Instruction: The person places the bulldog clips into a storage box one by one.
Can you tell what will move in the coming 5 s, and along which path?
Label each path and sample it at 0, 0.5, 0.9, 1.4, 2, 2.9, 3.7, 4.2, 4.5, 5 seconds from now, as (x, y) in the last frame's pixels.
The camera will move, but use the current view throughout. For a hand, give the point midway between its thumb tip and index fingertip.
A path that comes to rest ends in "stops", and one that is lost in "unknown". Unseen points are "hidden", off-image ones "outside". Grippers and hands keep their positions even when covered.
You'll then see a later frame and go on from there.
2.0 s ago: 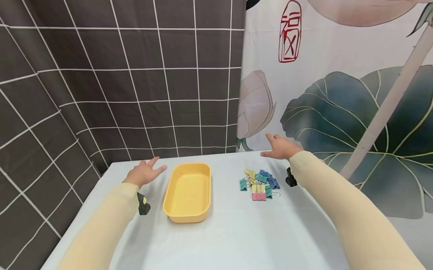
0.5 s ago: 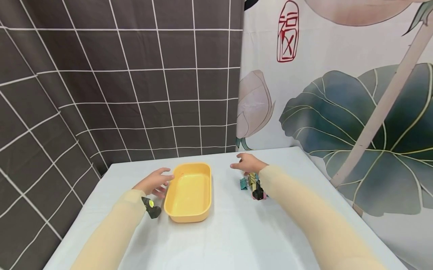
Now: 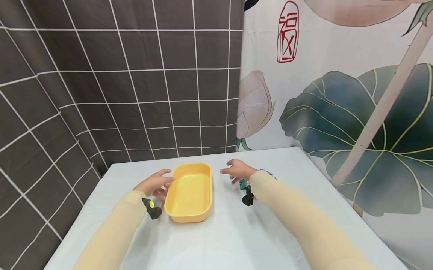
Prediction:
yellow plastic storage box: (189, 192) (189, 192) (190, 192) (189, 192) (198, 191) (212, 190) (218, 190) stops
left hand: (174, 177) (173, 180) (173, 181) (174, 181) (181, 180) (196, 181) (201, 181) stops
right hand: (226, 169) (219, 176) (216, 180) (212, 180) (219, 179) (233, 177) (241, 165) (249, 161) (250, 166) (250, 170)

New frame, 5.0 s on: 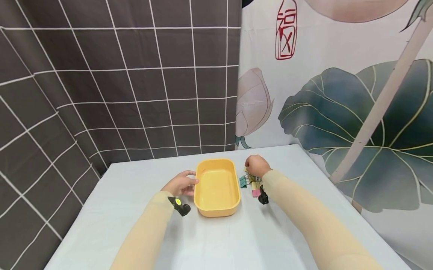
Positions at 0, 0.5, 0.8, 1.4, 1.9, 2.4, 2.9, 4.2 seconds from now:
yellow bulldog clip: (248, 170) (247, 169) (246, 169) (245, 164) (242, 160) (237, 158) (228, 159) (225, 176)
right hand: (249, 169) (250, 167) (250, 164) (251, 159) (248, 155) (243, 152) (232, 152) (236, 153)

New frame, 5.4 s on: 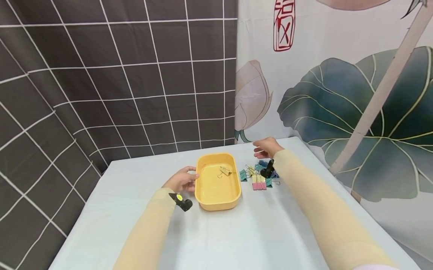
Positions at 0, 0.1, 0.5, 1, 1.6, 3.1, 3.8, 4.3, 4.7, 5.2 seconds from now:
blue bulldog clip: (263, 164) (263, 164) (263, 164) (263, 164) (263, 164) (263, 164) (261, 162) (257, 159) (254, 157) (250, 157)
right hand: (259, 144) (261, 144) (265, 145) (267, 147) (268, 153) (266, 162) (269, 155) (266, 153) (264, 152) (259, 153)

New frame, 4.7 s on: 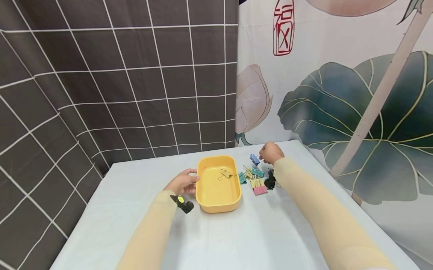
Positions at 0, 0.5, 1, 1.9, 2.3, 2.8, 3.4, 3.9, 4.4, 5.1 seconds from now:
blue bulldog clip: (254, 160) (250, 160) (242, 159) (230, 160) (225, 163) (218, 165) (216, 175) stops
right hand: (264, 155) (260, 155) (251, 155) (238, 156) (233, 158) (226, 160) (225, 161) (232, 155) (237, 152) (245, 156)

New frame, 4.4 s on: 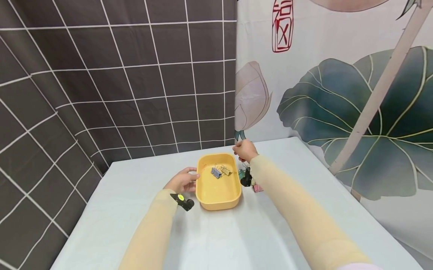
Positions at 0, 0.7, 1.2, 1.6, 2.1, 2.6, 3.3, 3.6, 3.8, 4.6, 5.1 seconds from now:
yellow bulldog clip: (248, 172) (248, 172) (248, 172) (248, 172) (249, 172) (245, 168) (242, 161) (240, 158) (239, 157) (229, 159) (221, 162)
right hand: (236, 150) (245, 154) (248, 162) (247, 166) (247, 165) (249, 161) (251, 156) (249, 155) (248, 153) (238, 155) (230, 158)

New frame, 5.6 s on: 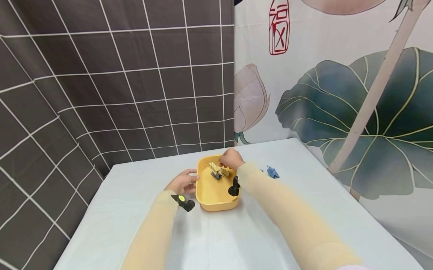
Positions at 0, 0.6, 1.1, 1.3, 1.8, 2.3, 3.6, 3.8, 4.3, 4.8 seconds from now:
yellow bulldog clip: (214, 167) (211, 170) (211, 180) stops
right hand: (223, 164) (220, 167) (221, 166) (222, 165) (230, 157) (247, 154) (273, 166) (273, 168) (274, 168) (280, 165)

